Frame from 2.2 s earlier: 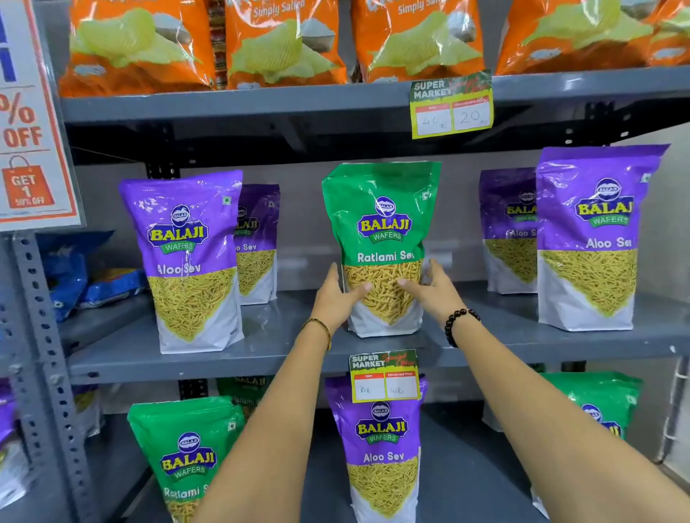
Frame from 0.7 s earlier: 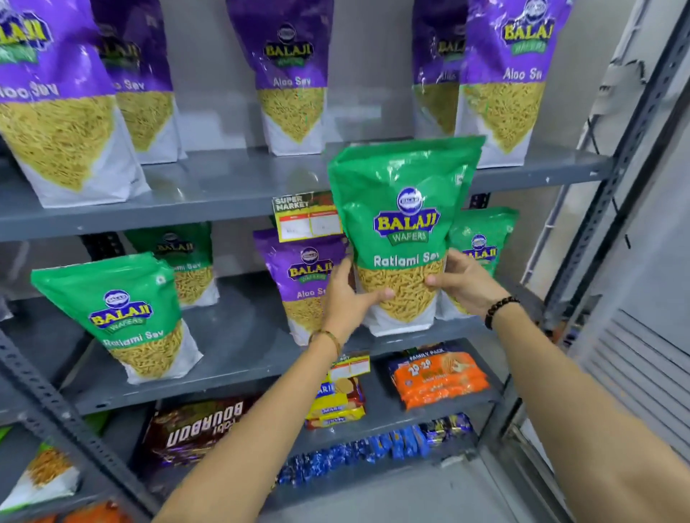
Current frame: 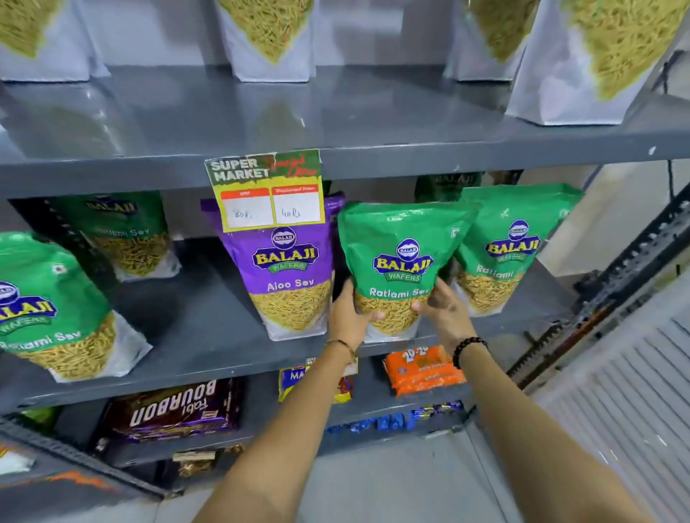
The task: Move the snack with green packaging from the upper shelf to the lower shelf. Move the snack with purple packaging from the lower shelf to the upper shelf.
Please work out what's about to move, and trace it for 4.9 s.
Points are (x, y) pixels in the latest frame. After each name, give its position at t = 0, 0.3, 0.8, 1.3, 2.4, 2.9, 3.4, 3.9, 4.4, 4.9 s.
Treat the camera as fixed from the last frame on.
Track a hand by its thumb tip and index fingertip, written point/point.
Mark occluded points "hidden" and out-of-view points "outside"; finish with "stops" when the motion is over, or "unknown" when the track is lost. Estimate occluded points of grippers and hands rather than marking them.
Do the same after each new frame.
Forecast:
green Balaji Ratlami Sev pouch: (399, 272) (396, 263) (383, 285) stops
purple Balaji Aloo Sev pouch: (287, 270) (287, 270) (287, 270) (288, 268) (219, 356) outside outside outside outside outside
left hand: (386, 316)/(364, 279) (379, 311)/(354, 273) (326, 351)/(301, 329) (283, 321)/(257, 298) (224, 417)/(196, 382) (45, 315)/outside (97, 20)/outside (225, 58)/(219, 48) (246, 104)/(220, 70) (246, 107)/(220, 79)
right hand: (410, 310)/(414, 279) (407, 302)/(418, 270) (362, 331)/(384, 317) (301, 309)/(327, 277) (262, 396)/(270, 364) (106, 272)/(111, 224) outside outside/(308, 26) (260, 78)/(304, 60) (283, 101)/(324, 63)

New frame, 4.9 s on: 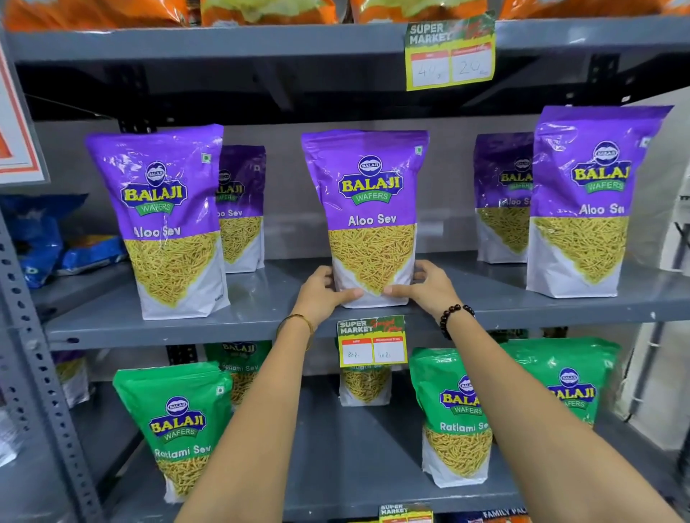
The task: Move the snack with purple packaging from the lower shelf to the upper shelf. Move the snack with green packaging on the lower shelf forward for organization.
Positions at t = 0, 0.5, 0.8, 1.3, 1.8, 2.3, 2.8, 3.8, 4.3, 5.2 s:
green Balaji Ratlami Sev pouch: (455, 415) (455, 415) (455, 415) (455, 415) (455, 415) (455, 415) (422, 402) (372, 409) stops
left hand: (360, 292)/(345, 277) (365, 297)/(346, 273) (363, 298)/(347, 274) (360, 287)/(323, 258) (367, 381)/(325, 351) (423, 460)/(400, 436) (405, 468)/(389, 443) (357, 483)/(346, 463) stops
right hand: (383, 289)/(403, 267) (382, 297)/(394, 267) (387, 300)/(398, 269) (397, 262)/(412, 254) (426, 360)/(442, 330) (487, 463)/(504, 433) (436, 456)/(450, 425) (390, 478)/(401, 457) stops

